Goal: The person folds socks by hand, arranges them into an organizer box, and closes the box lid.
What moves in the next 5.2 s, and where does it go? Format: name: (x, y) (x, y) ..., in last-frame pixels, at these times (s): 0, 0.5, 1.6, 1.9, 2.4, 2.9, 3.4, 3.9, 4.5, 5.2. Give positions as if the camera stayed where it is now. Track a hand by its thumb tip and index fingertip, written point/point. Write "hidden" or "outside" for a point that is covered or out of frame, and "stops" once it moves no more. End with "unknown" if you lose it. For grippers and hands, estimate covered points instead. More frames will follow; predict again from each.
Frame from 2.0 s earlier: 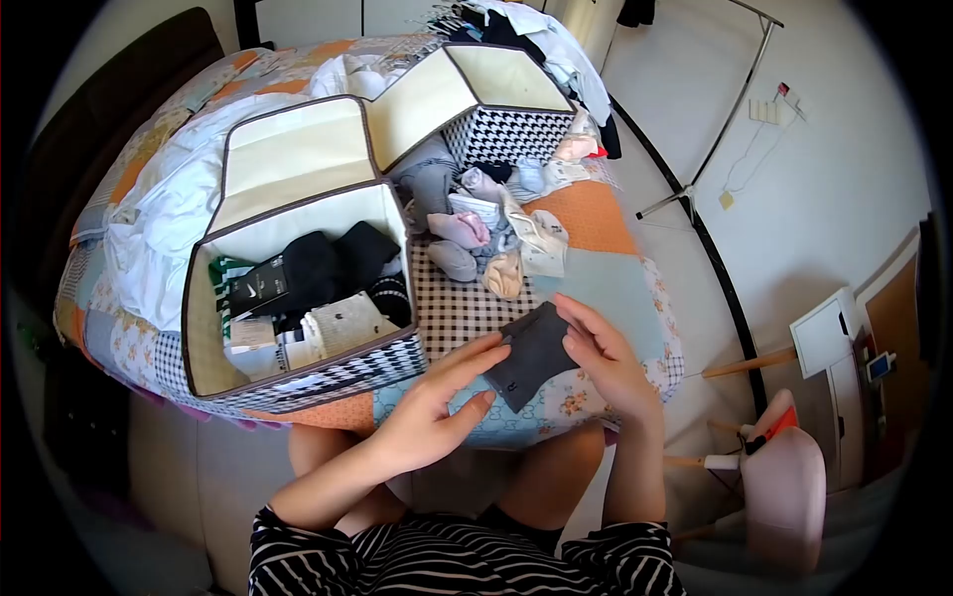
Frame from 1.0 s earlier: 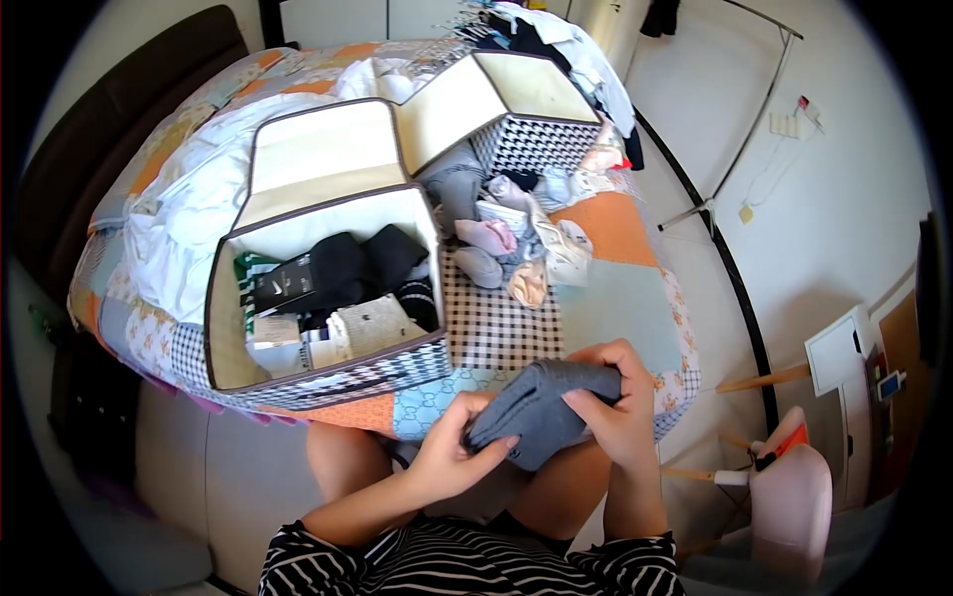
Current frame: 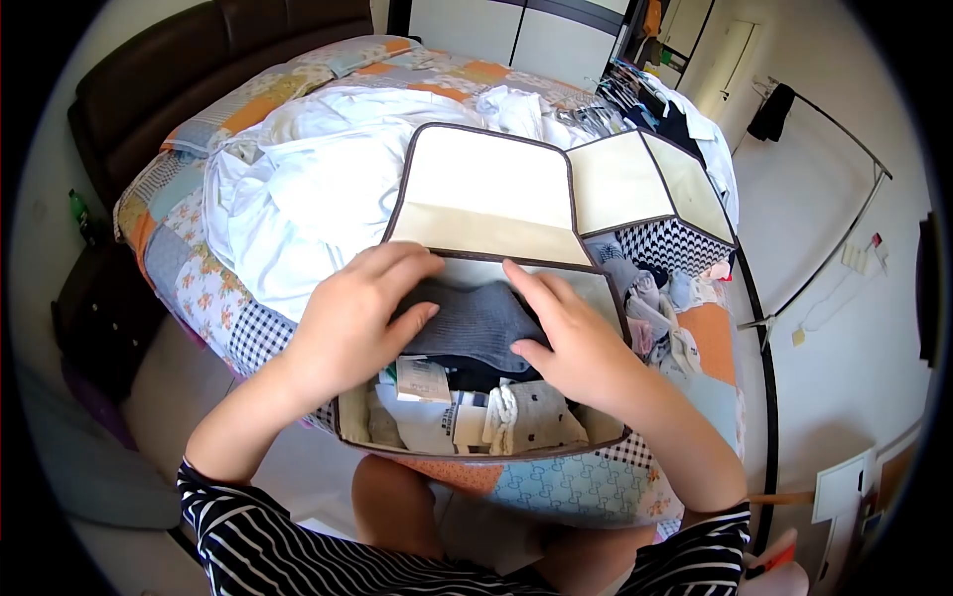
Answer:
cream polka-dot socks: (681, 347) (681, 347) (681, 347) (681, 347) (680, 351) (666, 398) (676, 446) (675, 505) (645, 539) (620, 544)
white rolled socks with black lettering: (686, 343) (686, 343) (686, 343) (686, 343) (686, 343) (673, 382) (653, 427) stops
left hand: (424, 308)/(435, 264) (425, 382)/(434, 330) (670, 454)/(680, 403) (665, 427)/(666, 382) (645, 417)/(657, 382) (645, 417)/(656, 390) (650, 428)/(661, 422) (641, 502)/(646, 488) (642, 540)/(643, 510) (613, 555)/(608, 519)
right hand: (519, 348)/(513, 275) (490, 396)/(482, 347) (738, 412)/(701, 390) (701, 407)/(671, 389) (675, 366)/(696, 345) (649, 435)/(654, 420) (671, 468)/(684, 445) (672, 524)/(686, 482) (648, 567)/(676, 545) (654, 568)/(641, 573)

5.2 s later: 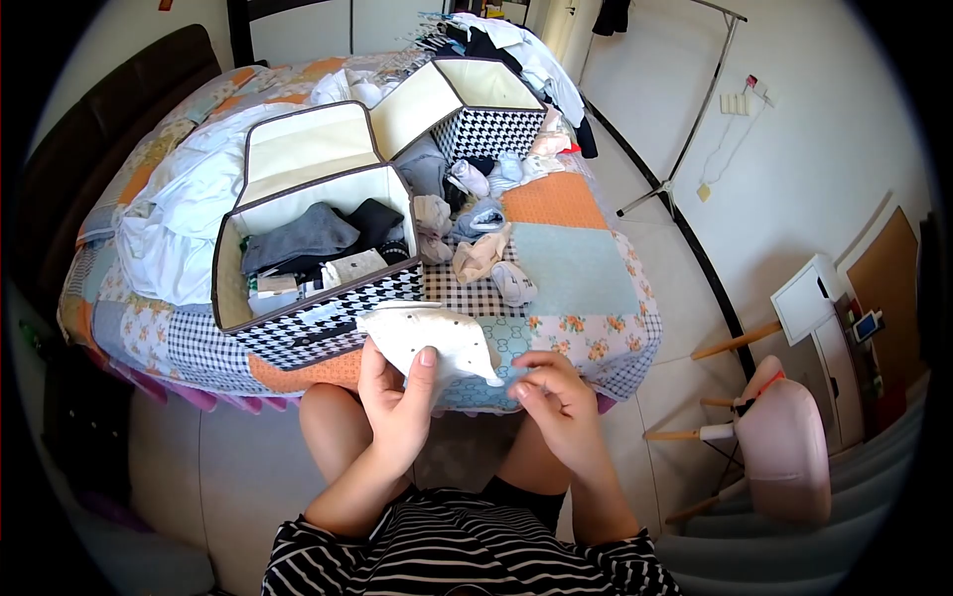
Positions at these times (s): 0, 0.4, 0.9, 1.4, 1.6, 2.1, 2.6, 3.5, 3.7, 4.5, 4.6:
cream polka-dot socks: (432, 340) (409, 331) (451, 352) (466, 346) (465, 361) (415, 342) (335, 221) (359, 220) stops
left hand: (428, 352)/(412, 321) (406, 354)/(385, 316) (446, 362)/(440, 327) (440, 345)/(434, 335) (452, 357)/(445, 346) (388, 353)/(357, 314) (306, 216)/(304, 201) (328, 243)/(355, 215) (330, 225)/(350, 172) (498, 302)/(500, 267) (496, 312)/(502, 277)
right hand: (528, 383)/(521, 395) (501, 495)/(474, 473) (473, 378)/(491, 308) (483, 357)/(499, 300) (468, 372)/(477, 314) (449, 326)/(449, 286) (373, 204)/(364, 189) (380, 216)/(367, 214) (406, 191)/(382, 186) (507, 302)/(513, 268) (507, 306)/(513, 274)

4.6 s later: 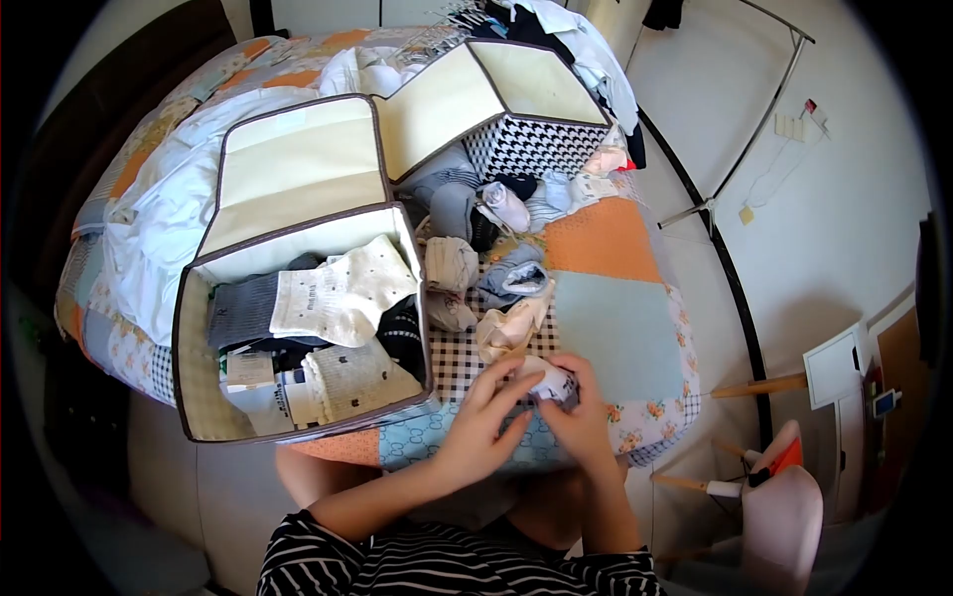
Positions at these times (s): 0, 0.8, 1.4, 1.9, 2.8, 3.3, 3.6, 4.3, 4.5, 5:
white rolled socks with black lettering: (549, 383) (212, 383) (235, 411) (250, 414) stops
blue-gray patterned socks: (512, 277) (512, 277) (512, 277) (512, 277) (512, 277) (514, 293) (569, 310) (552, 384) (564, 380) (549, 376)
left hand: (525, 418)/(539, 379) (182, 378)/(184, 354) (192, 420)/(206, 410) (193, 413)/(204, 383) (517, 351)/(499, 298) (508, 363)/(518, 343) (519, 372)/(528, 352) (522, 393)/(500, 356) (545, 413)/(528, 386) (534, 421)/(537, 387)
right hand: (539, 398)/(551, 359) (214, 382)/(228, 360) (246, 401)/(233, 395) (237, 399)/(215, 388) (548, 328)/(560, 283) (518, 305)/(528, 268) (572, 333)/(585, 307) (578, 383)/(577, 359) (563, 386)/(578, 367) (543, 407)/(567, 356)

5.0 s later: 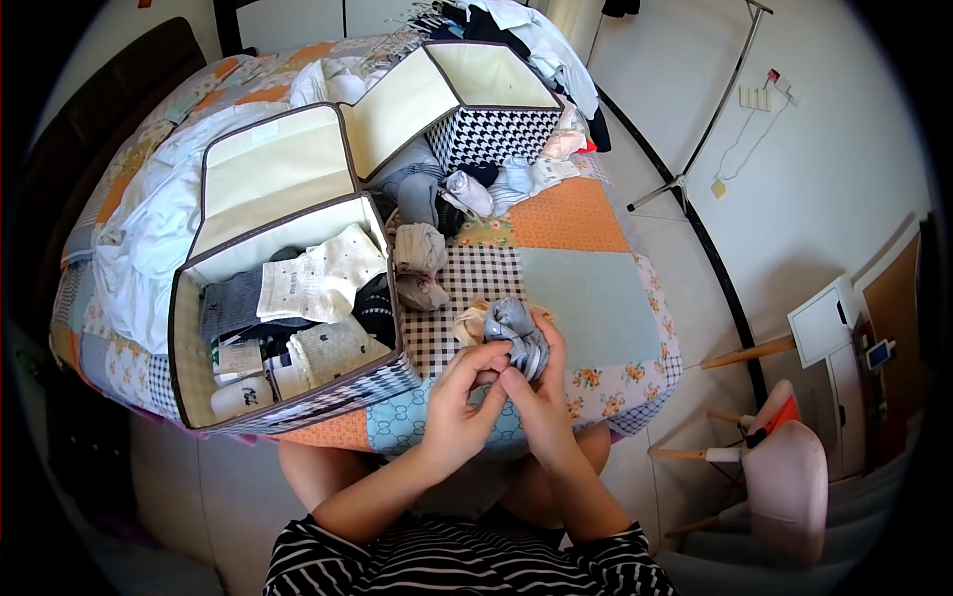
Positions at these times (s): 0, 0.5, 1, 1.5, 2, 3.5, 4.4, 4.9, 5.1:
blue-gray patterned socks: (515, 335) (523, 348) (503, 393) (515, 425) (522, 391) (517, 414) (505, 385) (513, 388) (524, 391)
left hand: (506, 381)/(504, 346) (501, 383)/(498, 361) (485, 358)/(488, 367) (526, 363)/(524, 374) (491, 377)/(496, 359) (488, 429)/(475, 427) (482, 413)/(460, 398) (490, 409)/(472, 399) (491, 418)/(482, 405)
right hand: (511, 364)/(531, 317) (517, 369)/(539, 328) (512, 414)/(506, 375) (531, 438)/(505, 399) (540, 393)/(525, 350) (535, 415)/(537, 354) (515, 399)/(516, 366) (504, 421)/(544, 355) (518, 413)/(558, 364)

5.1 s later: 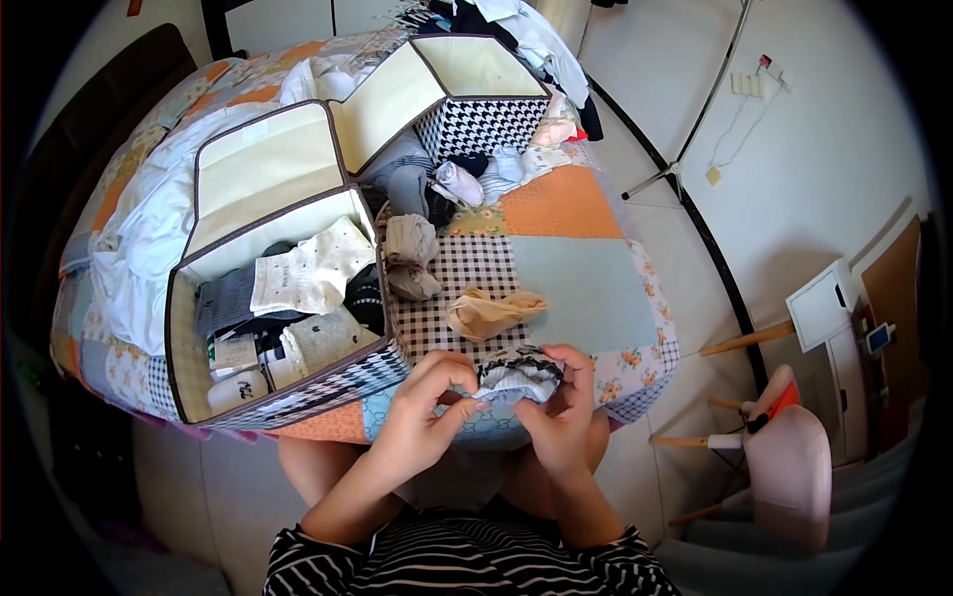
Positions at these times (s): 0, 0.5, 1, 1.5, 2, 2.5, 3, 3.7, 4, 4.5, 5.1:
blue-gray patterned socks: (517, 377) (525, 368) (370, 406) (263, 341) (269, 343) (262, 340) stops
peach liner socks: (493, 311) (493, 311) (493, 311) (493, 311) (493, 311) (493, 311) (500, 309) (501, 357) (533, 374) (469, 408) (293, 318)
left hand: (484, 404)/(473, 391) (503, 410)/(493, 402) (331, 444)/(317, 417) (217, 376)/(212, 346) (218, 371)/(229, 342) (332, 431)/(320, 334) (474, 332)/(460, 284) (494, 365)/(501, 341) (507, 368)/(494, 309) (461, 426)/(461, 395) (245, 353)/(243, 291)
right hand: (511, 399)/(549, 348) (521, 374)/(550, 335) (379, 443)/(349, 356) (273, 341)/(253, 317) (296, 337)/(255, 327) (403, 322)/(346, 285) (526, 329)/(524, 284) (513, 371)/(512, 348) (536, 367)/(518, 346) (483, 413)/(488, 351) (309, 304)/(309, 287)

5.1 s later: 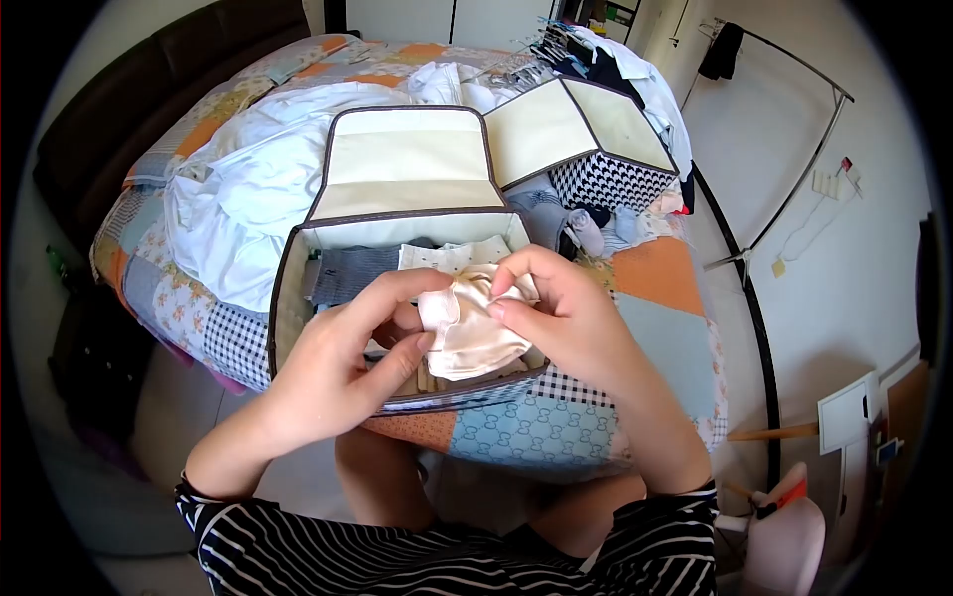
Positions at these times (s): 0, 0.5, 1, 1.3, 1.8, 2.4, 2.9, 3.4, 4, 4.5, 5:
peach liner socks: (475, 326) (483, 350) (492, 348) (492, 348) (492, 348) (492, 348) (492, 348) (492, 348) (492, 348) (492, 348) hidden
pale blue-gray rolled socks: (544, 313) (544, 313) (544, 313) (544, 313) (544, 313) (583, 362) (617, 388) (585, 397) (598, 404) (590, 461) (325, 336)
pink folded socks: hidden hidden hidden hidden hidden (557, 324) (618, 359) (591, 370) stops
white ribbed folded socks: (549, 272) (549, 272) (549, 272) (549, 272) (545, 267) (585, 323) (644, 367) (632, 379) (622, 394) (635, 399) hidden
left hand: (420, 349)/(441, 287) (433, 377)/(458, 363) (501, 416)/(496, 321) (600, 471)/(612, 392) (579, 373)/(566, 324) (578, 380)/(578, 339) (601, 404)/(602, 364) (572, 391)/(577, 369) (577, 403)/(585, 380) (584, 474)/(587, 451) (310, 341)/(301, 305)
right hand: (493, 316)/(498, 301) (511, 326)/(495, 328) (547, 352)/(506, 303) (607, 398)/(598, 354) (540, 286)/(563, 256) (570, 347)/(585, 307) (630, 393)/(649, 353) (617, 404)/(644, 373) (618, 412)/(644, 376) (563, 481)/(588, 427) (373, 365)/(356, 309)

